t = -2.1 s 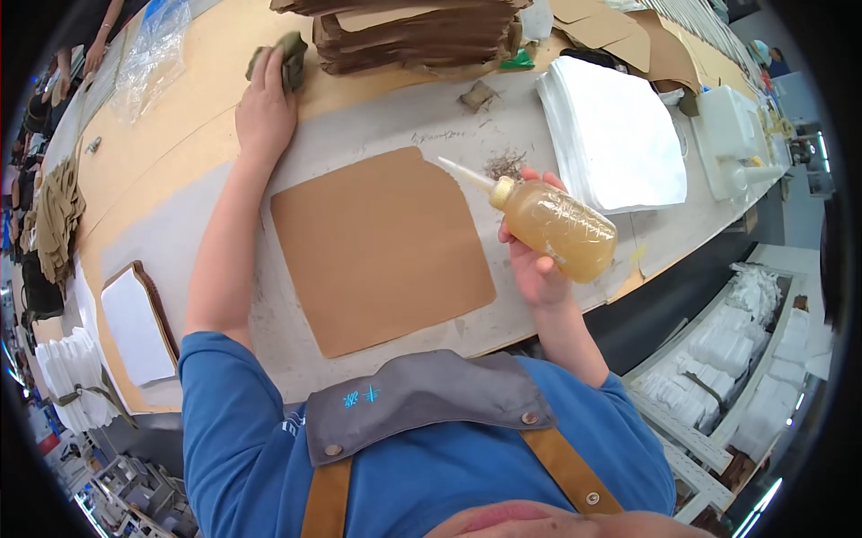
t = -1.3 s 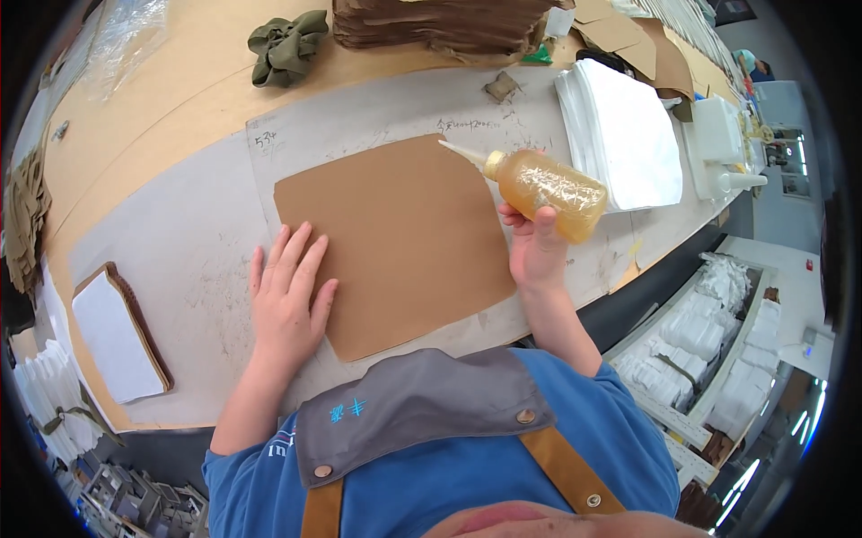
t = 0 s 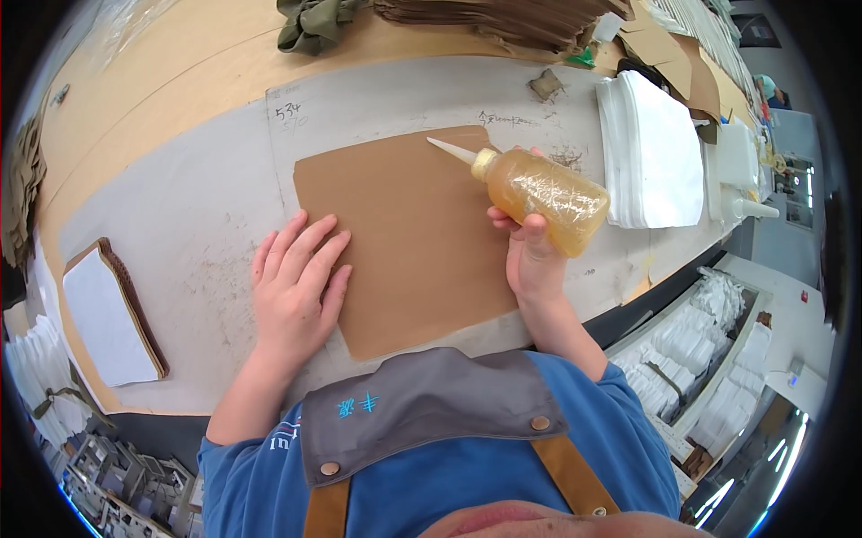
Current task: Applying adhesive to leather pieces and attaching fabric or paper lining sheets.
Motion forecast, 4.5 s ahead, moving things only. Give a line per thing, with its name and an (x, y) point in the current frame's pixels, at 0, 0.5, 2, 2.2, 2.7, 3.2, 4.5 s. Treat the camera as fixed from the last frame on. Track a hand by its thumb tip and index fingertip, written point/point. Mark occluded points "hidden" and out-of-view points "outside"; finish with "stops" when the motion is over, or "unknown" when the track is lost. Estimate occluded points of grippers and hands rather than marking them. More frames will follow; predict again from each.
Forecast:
amber glue squeeze bottle: (541, 198) (484, 194) (550, 223) (537, 206) (413, 139) (410, 143) (464, 276)
left hand: (336, 269)/(340, 237) (342, 273)/(346, 239) (334, 271)/(339, 238) (334, 274)/(338, 240) (308, 338)/(303, 327) (309, 333)/(300, 323) (296, 334)/(289, 318)
right hand: (536, 220)/(533, 152) (461, 229)/(472, 142) (492, 247)/(547, 163) (517, 246)/(527, 148) (402, 183)/(394, 99) (396, 180)/(392, 103) (498, 327)/(416, 241)

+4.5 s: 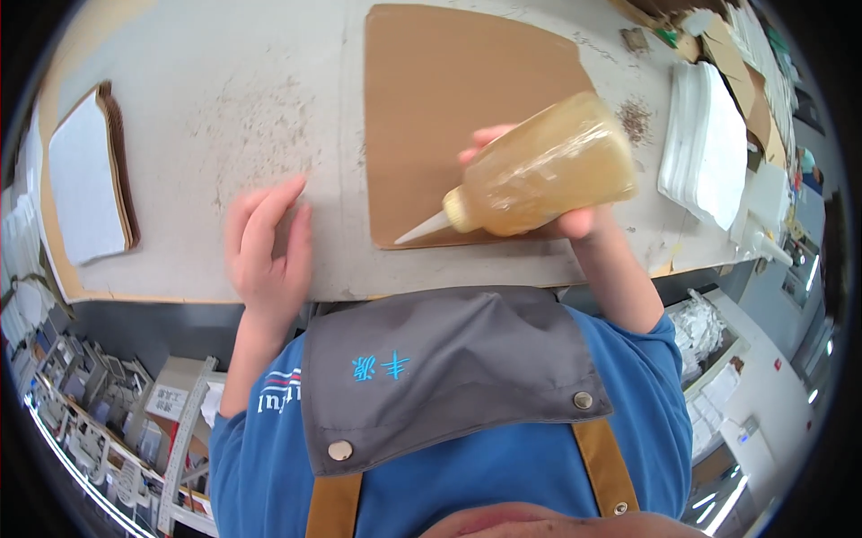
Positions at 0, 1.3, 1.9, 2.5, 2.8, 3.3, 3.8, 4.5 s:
amber glue squeeze bottle: (543, 169) (678, 100) (687, 135) (688, 147) (685, 169) (678, 207) (682, 164) (676, 139)
left hand: (303, 209)/(303, 184) (283, 233)/(287, 211) stops
right hand: (581, 231)/(485, 125) (684, 131)/(654, 55) (670, 167)/(671, 95) (687, 185)/(668, 99) (689, 210)/(661, 121) (676, 258)/(659, 166) (665, 188)/(669, 117) (662, 178)/(655, 91)

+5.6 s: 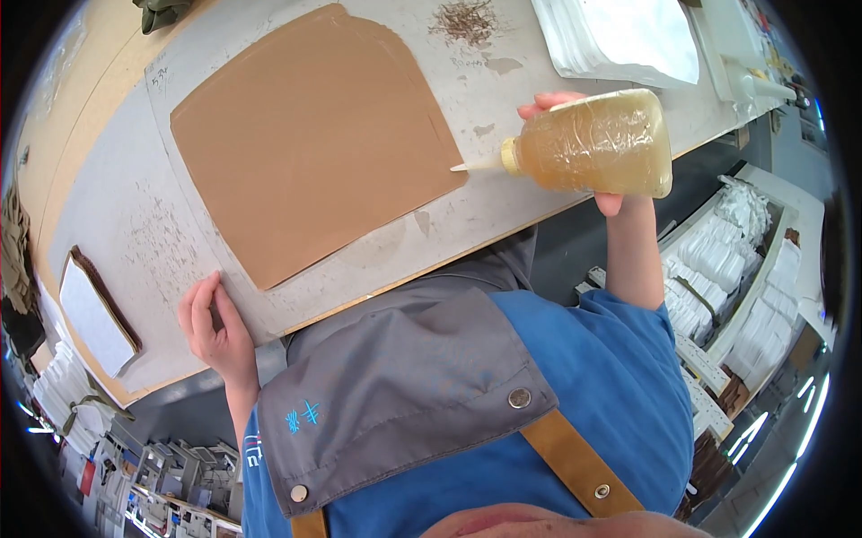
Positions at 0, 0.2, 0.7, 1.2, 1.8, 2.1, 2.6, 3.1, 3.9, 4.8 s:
amber glue squeeze bottle: (590, 145) (594, 173) (582, 227) (518, 252) (402, 296) (369, 322) (435, 319) (527, 287) (546, 200) (457, 19)
left hand: (215, 290)/(214, 275) (216, 288)/(214, 274) (217, 285)/(215, 271) (226, 286)/(224, 275) (250, 294)/(252, 281) (253, 291)/(254, 275) (248, 290)/(255, 273) (243, 289)/(249, 273) (248, 291)/(253, 275) (247, 298)/(247, 284)
right hand: (611, 235)/(538, 98) (605, 256)/(554, 116) (570, 288)/(563, 161) (508, 324)/(491, 180) (388, 356)/(353, 238) (359, 361)/(312, 273) (411, 360)/(386, 268) (472, 326)/(509, 214) (581, 254)/(501, 137) (452, 27)/(448, 20)

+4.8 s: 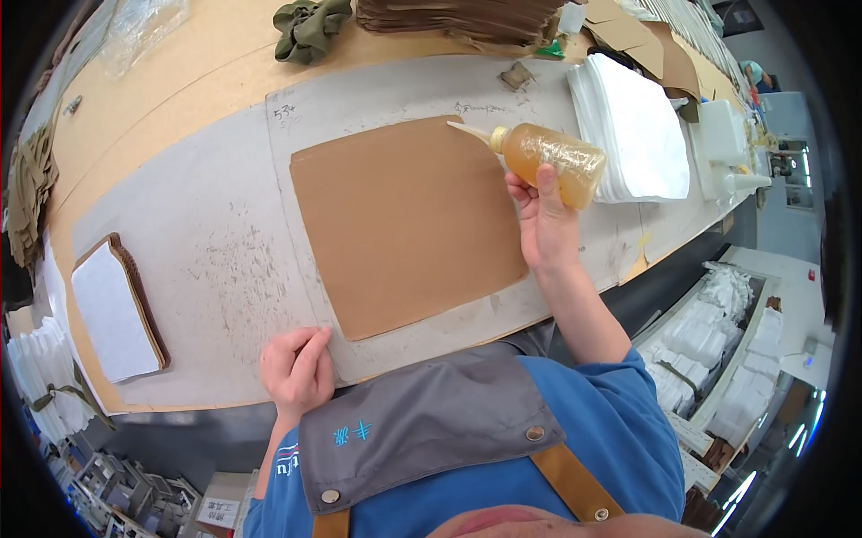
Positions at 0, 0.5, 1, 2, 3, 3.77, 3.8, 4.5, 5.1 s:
amber glue squeeze bottle: (550, 161) (497, 155) (423, 159) (507, 198) (692, 223) stops
left hand: (314, 345)/(325, 331) (319, 348)/(328, 333) (323, 349)/(331, 335) (315, 345)/(325, 332) (294, 335)/(289, 344) (454, 249)/(474, 244) (495, 225)/(518, 220) (594, 143)/(599, 140) (644, 191)/(661, 160)
right hand: (542, 164)/(532, 152) (490, 164)/(481, 149) (403, 182)/(407, 147) (468, 224)/(497, 146) (691, 207)/(707, 205) (636, 195)/(643, 179) (634, 195)/(639, 180) (633, 189)/(635, 185) (652, 161)/(644, 160)

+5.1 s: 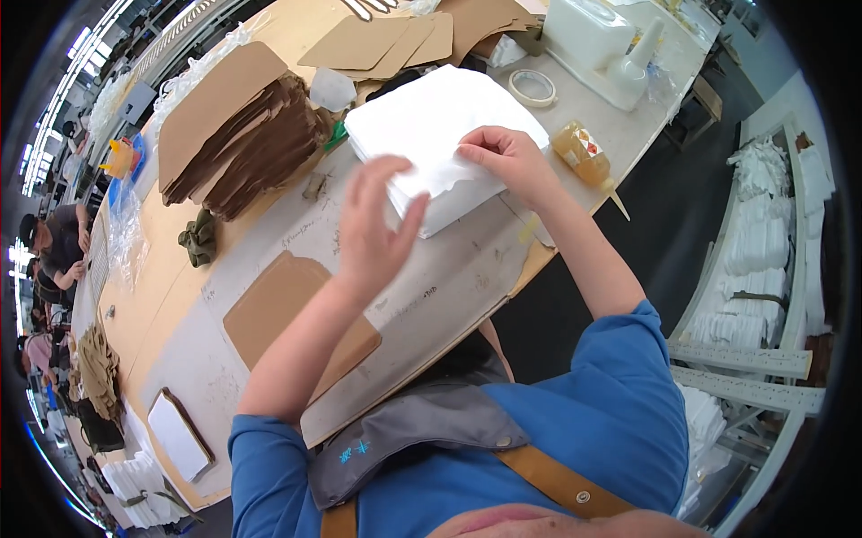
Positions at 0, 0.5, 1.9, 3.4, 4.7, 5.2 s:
white lining sheet: (442, 128) (444, 122) (421, 110) (431, 181) (284, 316) (286, 316)
left hand: (430, 203)/(407, 166) (404, 166)/(418, 146) (360, 131)/(325, 119) (377, 201)/(375, 191) (249, 348)/(244, 338) (251, 346)/(247, 336)
right hand: (461, 151)/(459, 155) (472, 166)/(468, 136) (417, 136)/(412, 127) (460, 163)/(478, 108) (326, 281)/(313, 279) (326, 275)/(314, 269)

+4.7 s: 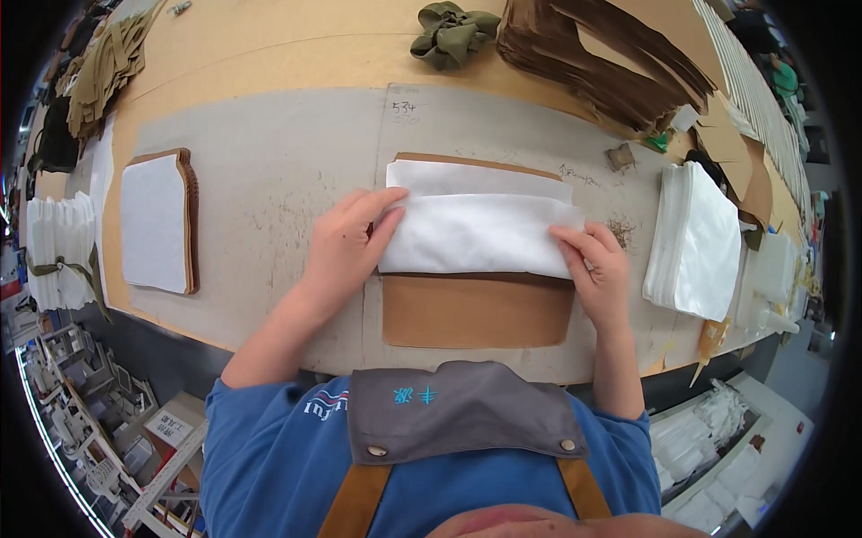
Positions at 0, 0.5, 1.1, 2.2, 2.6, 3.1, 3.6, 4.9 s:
white lining sheet: (481, 223) (478, 221) (479, 219) (478, 217) (506, 225) (511, 208) (485, 248) (480, 260)
left hand: (397, 213)/(402, 196) (402, 213)/(405, 196) (394, 209)/(399, 191) (378, 188)/(371, 151) (493, 209)/(499, 182) (489, 251)/(499, 229) (366, 297)/(390, 269) (377, 311)/(397, 308)
right hand: (565, 245)/(557, 231) (565, 237)/(561, 221) (561, 234)/(556, 219) (556, 239)/(554, 220) (579, 230)/(583, 212) (555, 242)/(559, 208) (554, 318)/(544, 310) (566, 319)/(557, 307)

